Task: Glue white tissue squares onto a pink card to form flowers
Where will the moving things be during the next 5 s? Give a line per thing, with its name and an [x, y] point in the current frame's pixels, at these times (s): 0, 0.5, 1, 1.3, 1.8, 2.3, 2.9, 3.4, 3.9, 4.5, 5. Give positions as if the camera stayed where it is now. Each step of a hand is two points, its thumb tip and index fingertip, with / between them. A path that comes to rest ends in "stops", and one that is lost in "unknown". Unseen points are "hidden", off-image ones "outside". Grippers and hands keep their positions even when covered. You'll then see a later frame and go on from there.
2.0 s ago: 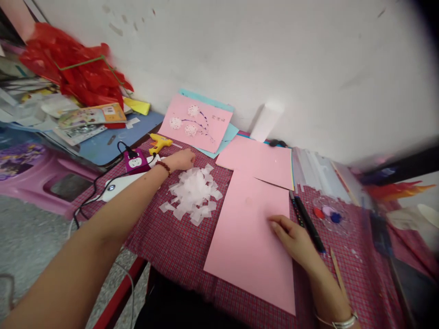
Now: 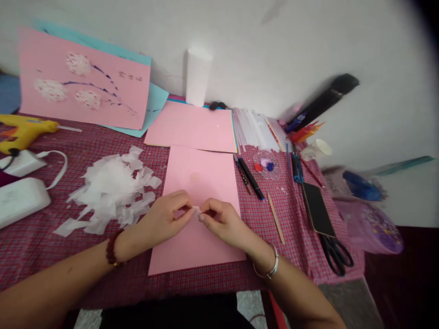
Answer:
metal tweezers: [276, 218] [276, 213] [286, 225] [296, 208] [228, 181] [228, 181] [222, 185] [209, 204] [206, 212] stops
right hand: [200, 215]/[201, 219] [279, 214]/[281, 216] [284, 217]/[283, 212] [276, 190]/[281, 184] [231, 177]/[224, 182] [233, 177]/[225, 182] [226, 186]/[220, 186] [201, 211]/[202, 210] [200, 213]/[200, 215] [202, 211]/[202, 214] [206, 213]/[201, 209]

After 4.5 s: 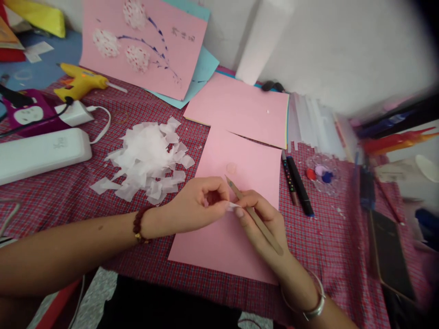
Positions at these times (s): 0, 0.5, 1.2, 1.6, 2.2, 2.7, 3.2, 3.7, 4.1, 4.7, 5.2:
metal tweezers: [254, 215] [254, 213] [253, 216] [281, 194] [285, 193] [281, 194] [296, 154] [270, 141] [268, 143] [281, 150] [286, 144]
white tissue square: [232, 207] [227, 204] [233, 207] [222, 165] [230, 156] [233, 155] [232, 154] [234, 158] [235, 160] [233, 161] [231, 147]
left hand: [230, 203]/[227, 206] [227, 201]/[222, 202] [234, 208]/[229, 209] [212, 164]/[212, 168] [220, 151]/[219, 157] [226, 157]/[221, 161] [227, 157]/[224, 161] [228, 159]/[227, 163] [229, 160]/[225, 164] [229, 157]/[229, 162] [222, 144]/[225, 149]
right hand: [238, 210]/[237, 213] [241, 213]/[239, 207] [242, 214]/[237, 216] [276, 195]/[267, 182] [274, 186]/[260, 180] [268, 187]/[256, 181] [278, 152]/[268, 151] [259, 141]/[254, 148] [256, 143]/[251, 150] [268, 142]/[263, 137] [269, 150]/[277, 132]

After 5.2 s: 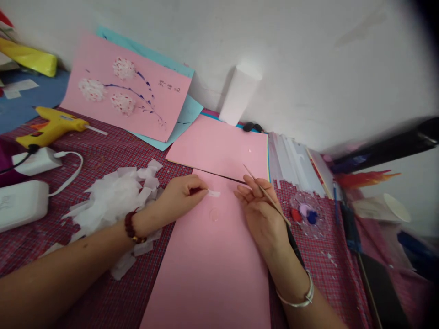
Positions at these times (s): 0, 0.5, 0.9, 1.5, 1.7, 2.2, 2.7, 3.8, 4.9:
metal tweezers: [268, 196] [270, 197] [267, 196] [255, 196] [254, 195] [252, 193] [252, 192] [239, 206] [233, 211]
white tissue square: [214, 193] [215, 194] [216, 191] [218, 200] [218, 200] [216, 201] [217, 201] [218, 200] [217, 205]
left hand: [205, 190]/[208, 194] [205, 192]/[208, 196] [207, 191]/[210, 195] [209, 206]/[209, 206] [205, 208]/[207, 208] [209, 202]/[207, 203] [207, 201]/[205, 203] [209, 198]/[209, 203] [214, 203]/[210, 207]
right hand: [251, 200]/[258, 182] [259, 191]/[263, 191] [256, 191]/[256, 186] [246, 194]/[235, 195] [245, 193]/[236, 195] [243, 190]/[235, 194] [243, 189]/[236, 192] [225, 205]/[229, 203] [226, 205]/[221, 208]

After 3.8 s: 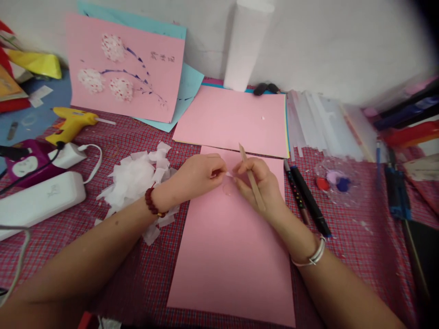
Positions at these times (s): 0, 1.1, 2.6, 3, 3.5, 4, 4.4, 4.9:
metal tweezers: [252, 178] [246, 184] [263, 160] [262, 161] [258, 162] [271, 158] [265, 160] [263, 159]
left hand: [220, 174]/[220, 178] [225, 178]/[223, 182] [225, 180]/[224, 186] [225, 180]/[223, 185] [227, 180]/[226, 185] stops
right hand: [237, 179]/[240, 176] [238, 179]/[233, 182] [250, 165]/[241, 170] [250, 165]/[241, 171] [248, 166]/[240, 172] [261, 160]/[251, 168] [254, 162]/[246, 170] [252, 162]/[243, 169]

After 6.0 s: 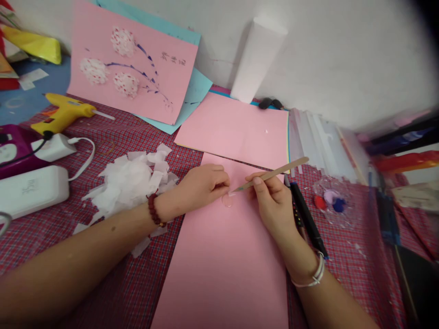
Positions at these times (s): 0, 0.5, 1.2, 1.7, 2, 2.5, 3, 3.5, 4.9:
metal tweezers: [270, 175] [284, 172] [303, 176] [166, 230] [163, 212] [224, 220] [249, 241] [304, 199] [274, 190]
white tissue square: hidden hidden hidden hidden [81, 298] [138, 252] [179, 274] hidden [226, 185]
left hand: [226, 186]/[227, 189] [198, 152]/[194, 164] unknown
right hand: [254, 178]/[247, 180] [267, 174]/[261, 174] [274, 183]/[270, 181] [89, 277]/[114, 257] [108, 244]/[105, 248] [165, 228]/[173, 235] [185, 254]/[202, 258] [289, 194]/[268, 196] [254, 187]/[244, 193]

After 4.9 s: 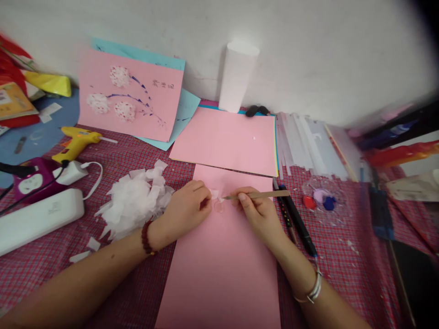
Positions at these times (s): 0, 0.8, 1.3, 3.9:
metal tweezers: [258, 196] [257, 198] [241, 186] [283, 253]
white tissue square: [215, 195] [220, 199] [219, 200] [208, 211]
left hand: [207, 198]/[207, 203] [215, 204]/[215, 208] [212, 204]/[213, 209] [70, 263]/[78, 254]
right hand: [240, 194]/[232, 200] [235, 197]/[228, 194] [225, 191]/[222, 195] [269, 255]/[260, 250]

